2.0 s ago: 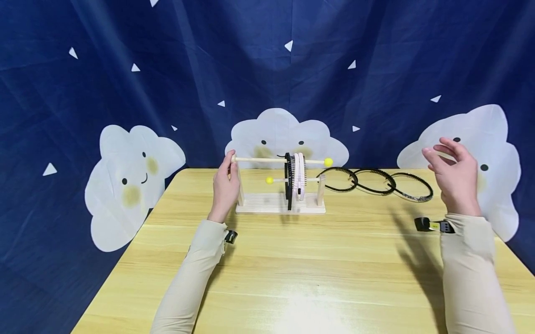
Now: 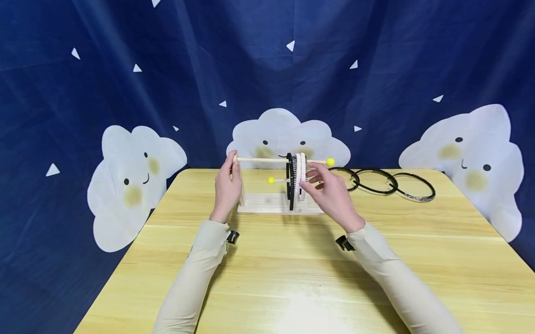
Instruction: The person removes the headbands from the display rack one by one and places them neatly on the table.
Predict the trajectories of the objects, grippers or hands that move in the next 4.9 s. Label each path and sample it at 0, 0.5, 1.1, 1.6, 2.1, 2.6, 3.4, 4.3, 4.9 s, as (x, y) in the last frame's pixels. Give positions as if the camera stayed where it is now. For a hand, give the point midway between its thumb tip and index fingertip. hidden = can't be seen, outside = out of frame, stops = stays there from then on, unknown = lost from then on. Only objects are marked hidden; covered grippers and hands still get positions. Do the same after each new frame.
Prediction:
white toothed headband: (303, 174) (303, 174) (312, 175) (315, 177) (320, 171) (330, 165) (340, 163) (370, 150) (408, 150)
right hand: (301, 174) (300, 175) (311, 173) (321, 169) (332, 164) (344, 159) (358, 155) (391, 150) (434, 153)

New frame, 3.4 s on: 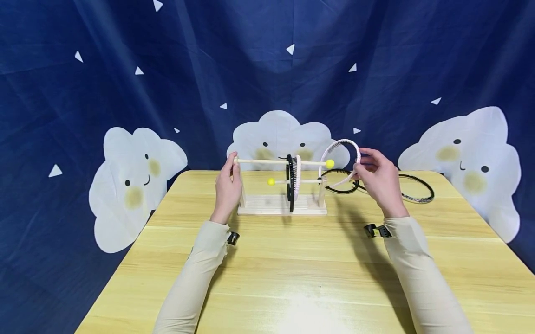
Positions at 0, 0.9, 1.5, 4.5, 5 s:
white toothed headband: (339, 164) (369, 152) (407, 152) hidden hidden
right hand: (357, 156) (389, 151) (432, 155) unknown

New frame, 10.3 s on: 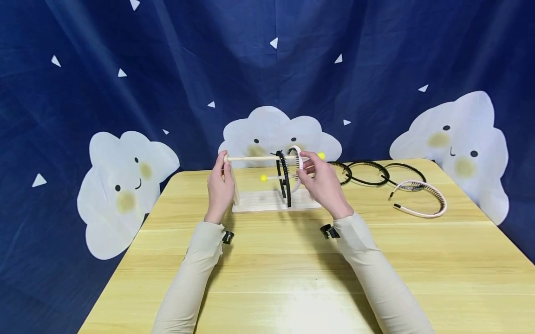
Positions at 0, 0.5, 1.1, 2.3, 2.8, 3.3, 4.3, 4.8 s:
white toothed headband: (294, 168) (298, 166) (304, 162) (339, 156) (358, 157) (398, 166) (381, 190) (377, 194)
right hand: (298, 162) (305, 159) (317, 156) (358, 152) (384, 156) (420, 170) (405, 194) (403, 198)

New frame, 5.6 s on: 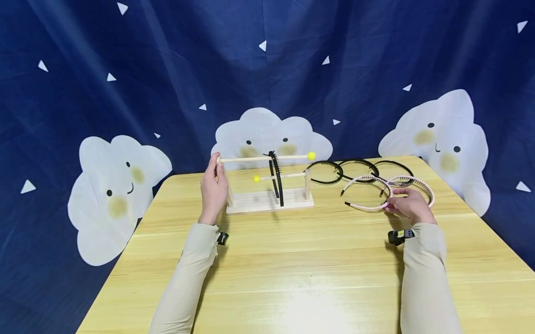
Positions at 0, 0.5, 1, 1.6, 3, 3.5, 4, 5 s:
right hand: (391, 197) (391, 198) (395, 194) (395, 183) (378, 147) (347, 147) (316, 153) (272, 163)

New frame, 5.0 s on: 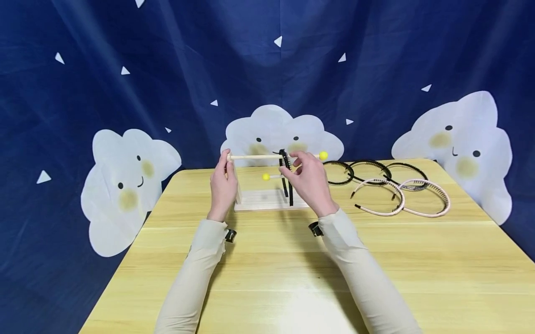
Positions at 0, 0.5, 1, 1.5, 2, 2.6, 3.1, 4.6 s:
black toothed headband: (287, 176) (287, 175) (284, 174) (289, 171) (297, 166) (308, 159) (321, 155) (343, 181)
right hand: (283, 162) (283, 163) (285, 162) (295, 159) (309, 157) (327, 152) (345, 151) (363, 186)

